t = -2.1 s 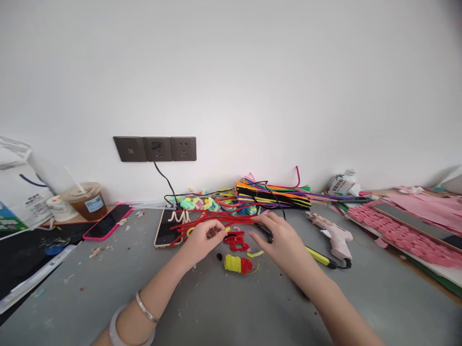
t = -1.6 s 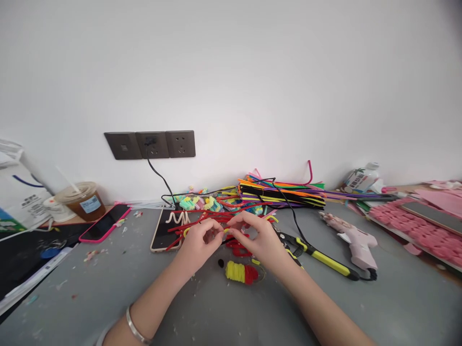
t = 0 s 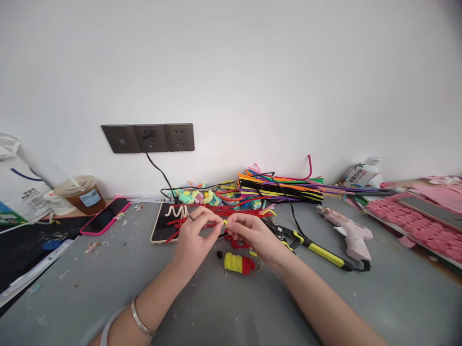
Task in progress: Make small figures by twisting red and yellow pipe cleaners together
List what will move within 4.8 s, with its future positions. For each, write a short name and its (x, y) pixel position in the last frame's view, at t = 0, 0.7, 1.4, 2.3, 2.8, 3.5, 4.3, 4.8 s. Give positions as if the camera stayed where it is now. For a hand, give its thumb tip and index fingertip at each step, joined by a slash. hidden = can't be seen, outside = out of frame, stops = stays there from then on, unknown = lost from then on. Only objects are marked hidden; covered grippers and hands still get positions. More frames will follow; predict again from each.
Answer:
left hand: (219, 221)/(221, 225) (222, 225)/(227, 224) (219, 225)/(221, 231) (222, 226)/(224, 230) (221, 224)/(223, 229) (225, 226)/(230, 224) stops

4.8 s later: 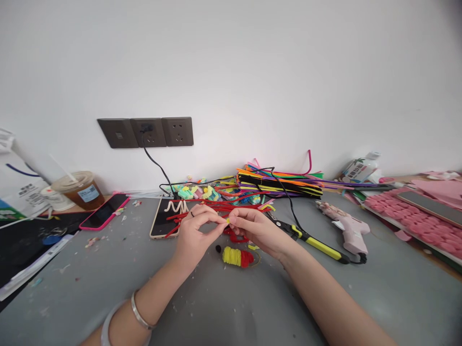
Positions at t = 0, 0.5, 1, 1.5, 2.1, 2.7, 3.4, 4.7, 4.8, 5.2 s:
small yellow pipe cleaner piece: (228, 221) (227, 218) (222, 220) (228, 241) stops
small yellow pipe cleaner piece: (251, 247) (251, 247) (251, 247) (251, 247) (233, 225) (230, 224) (235, 240) (240, 244) (239, 240) (235, 232)
left hand: (224, 220)/(225, 226) (222, 218)/(224, 223) (218, 219)/(220, 222) (224, 238)/(227, 243) (226, 226)/(228, 227) (226, 223)/(224, 226) (237, 238)/(231, 242) (243, 243)/(236, 249) (242, 240)/(236, 246) (236, 229)/(233, 231)
right hand: (229, 219)/(233, 225) (234, 210)/(232, 217) (242, 209)/(244, 214) (251, 250)/(253, 247) (236, 223)/(239, 224) (230, 227)/(232, 224) (235, 236)/(237, 240) (238, 244)/(236, 240) (237, 241)/(234, 238) (234, 228)/(234, 228)

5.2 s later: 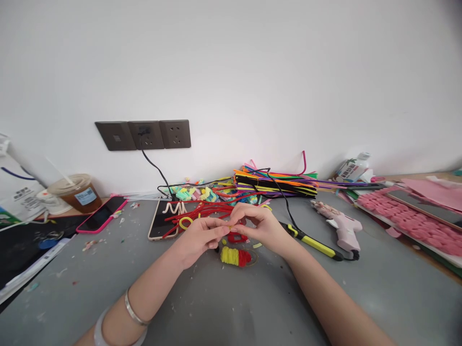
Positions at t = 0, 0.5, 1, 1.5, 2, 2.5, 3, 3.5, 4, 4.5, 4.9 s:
yellow and red coiled pipe cleaner figure: (236, 257) (236, 257) (236, 257) (236, 257) (236, 257) (236, 257) (236, 257) (236, 257) (230, 233) (241, 273) (238, 273)
small yellow pipe cleaner piece: (231, 231) (228, 223) (228, 227) (230, 226) (228, 225) (228, 225) (228, 226) (235, 219) (246, 215) (248, 234) (249, 235)
left hand: (233, 228)/(230, 231) (229, 223)/(225, 229) (234, 229)/(227, 238) (233, 225)/(230, 231) (231, 224)/(229, 228) (230, 222)/(227, 229) (229, 222)/(229, 229) (236, 242)/(236, 239) (233, 243)/(231, 231) (244, 291)/(238, 267) (228, 236)/(227, 239)
right hand: (231, 228)/(231, 228) (244, 201)/(251, 209) (230, 231)/(228, 230) (231, 226)/(233, 229) (229, 226)/(234, 231) (230, 226)/(231, 224) (229, 226)/(230, 229) (237, 219)/(238, 220) (244, 216)/(248, 218) (249, 233)/(248, 235) (260, 204)/(258, 211)

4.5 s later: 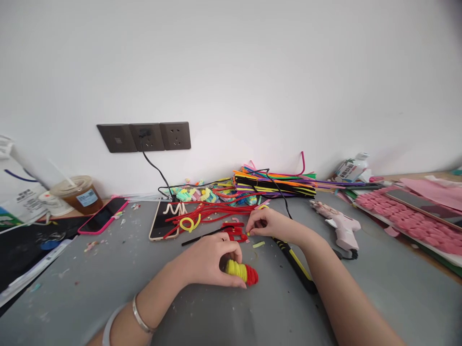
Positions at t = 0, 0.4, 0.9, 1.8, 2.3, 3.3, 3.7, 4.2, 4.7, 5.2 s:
pink hot glue gun: (341, 225) (341, 225) (340, 222) (401, 198) (269, 212) (269, 218) (269, 218) (270, 219) (270, 220) (279, 211)
left hand: (244, 290)/(238, 267) (228, 236)/(227, 239) (235, 246)/(238, 244) (234, 245)/(236, 248) (233, 245)/(235, 249) (236, 246)/(241, 247) (235, 247)/(240, 248) (235, 245)/(240, 248) (235, 245)/(241, 247) (232, 240)/(239, 239)
right hand: (249, 233)/(248, 235) (259, 204)/(257, 212) (327, 225)/(345, 239) (374, 208)/(383, 221) (277, 220)/(272, 231) (276, 226)/(278, 238) (276, 226)/(279, 237) (277, 228)/(283, 239) (278, 228)/(286, 240) (285, 220)/(281, 231)

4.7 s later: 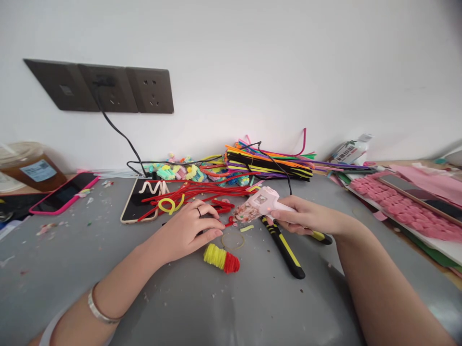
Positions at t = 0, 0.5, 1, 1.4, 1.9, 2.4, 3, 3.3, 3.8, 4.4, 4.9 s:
pink hot glue gun: (263, 203) (274, 192) (249, 205) (246, 207) (247, 207) (251, 206) stops
left hand: (220, 230)/(226, 232) (216, 225)/(225, 222) (197, 216)/(204, 229) (192, 207)/(201, 216) (193, 207)/(203, 213) (193, 207)/(203, 213) (209, 231)/(221, 235) (214, 234)/(224, 235) (215, 236)/(224, 236) (217, 239)/(227, 234) (218, 240)/(229, 231)
right hand: (269, 212)/(276, 224) (279, 203)/(272, 214) (255, 219)/(261, 229) (252, 220)/(258, 230) (250, 220)/(259, 231) (255, 219)/(261, 230) (256, 220)/(261, 231) (254, 222)/(262, 233) (257, 221)/(265, 233) (257, 221)/(262, 233) (258, 219)/(259, 230)

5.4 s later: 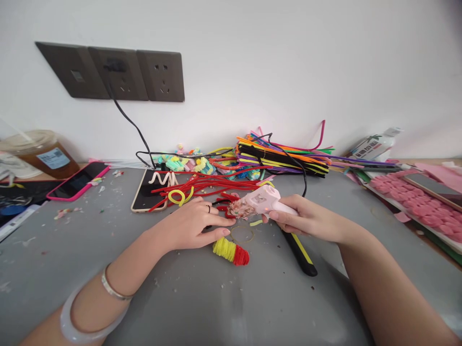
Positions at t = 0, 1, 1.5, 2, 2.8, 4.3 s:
pink hot glue gun: (263, 200) (263, 201) (266, 200) (271, 198) (280, 195) (359, 218)
left hand: (229, 232)/(236, 225) (228, 228)/(236, 224) (228, 229)/(238, 223) (229, 231)/(238, 223) (225, 218)/(225, 227) (223, 215)/(230, 218)
right hand: (266, 216)/(269, 226) (266, 216)/(277, 228) (269, 216)/(279, 228) (272, 213)/(281, 224) (280, 209)/(298, 221) (357, 212)/(379, 248)

